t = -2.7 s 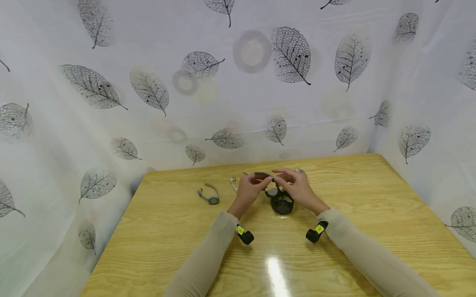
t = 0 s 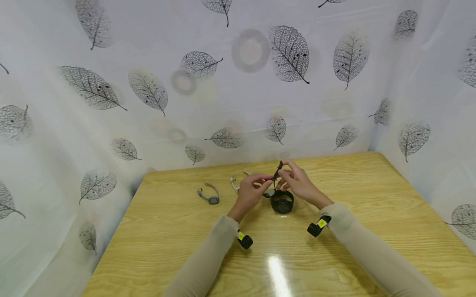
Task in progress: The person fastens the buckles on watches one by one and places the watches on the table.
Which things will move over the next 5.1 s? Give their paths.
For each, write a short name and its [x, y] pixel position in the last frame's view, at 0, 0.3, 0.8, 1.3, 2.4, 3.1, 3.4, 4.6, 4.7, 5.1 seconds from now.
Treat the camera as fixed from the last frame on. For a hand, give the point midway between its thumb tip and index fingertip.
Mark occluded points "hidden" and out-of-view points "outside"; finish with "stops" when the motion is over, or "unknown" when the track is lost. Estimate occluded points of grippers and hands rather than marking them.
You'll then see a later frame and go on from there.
left hand: [272, 179] [273, 180] [272, 178] [268, 176] [268, 177] [267, 178] [265, 178] stops

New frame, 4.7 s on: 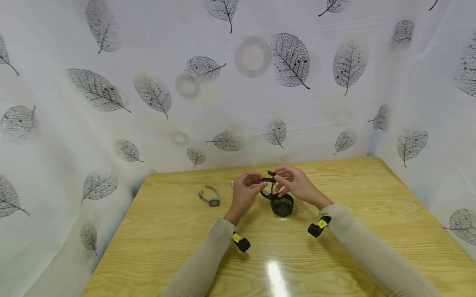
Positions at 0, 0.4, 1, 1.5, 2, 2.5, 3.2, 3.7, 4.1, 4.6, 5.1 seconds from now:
right hand: [273, 176] [271, 177] [270, 181] [270, 183] [269, 185] [269, 180] [268, 183] [267, 181] [267, 179] [265, 181] [268, 175]

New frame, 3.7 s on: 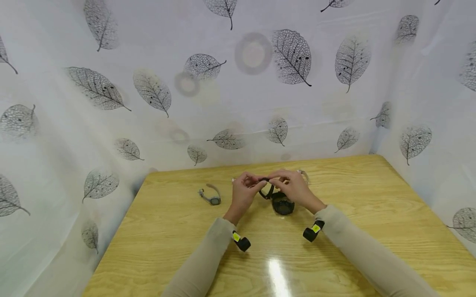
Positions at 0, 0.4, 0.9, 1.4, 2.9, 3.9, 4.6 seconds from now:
slim black watch: [266, 189] [266, 188] [266, 189] [268, 184] [269, 175] [271, 179] [272, 180]
left hand: [262, 181] [260, 179] [261, 180] [263, 178] [265, 172] [270, 176] [270, 177]
right hand: [268, 180] [268, 178] [266, 180] [269, 174] [272, 171] [274, 175] [276, 175]

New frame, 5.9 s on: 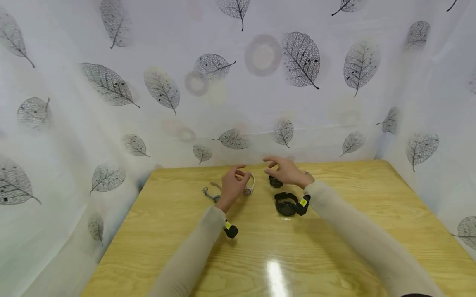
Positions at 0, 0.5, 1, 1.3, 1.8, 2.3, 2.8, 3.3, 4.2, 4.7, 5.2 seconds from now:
left hand: [249, 169] [237, 171] [238, 175] [238, 176] [239, 178] [239, 173] [237, 166] [237, 166] [239, 168] [238, 165] [242, 170]
right hand: [264, 166] [250, 171] [248, 175] [249, 177] [249, 176] [248, 170] [249, 165] [254, 161] [258, 167] stops

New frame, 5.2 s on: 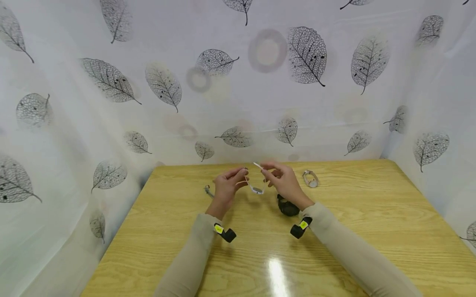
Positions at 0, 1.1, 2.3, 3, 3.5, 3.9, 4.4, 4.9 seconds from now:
left hand: [245, 169] [249, 171] [256, 178] [256, 178] [252, 173] [252, 175] [256, 179] [258, 180]
right hand: [261, 168] [258, 173] [260, 177] [259, 179] [260, 176] [259, 179] [258, 181] [257, 172]

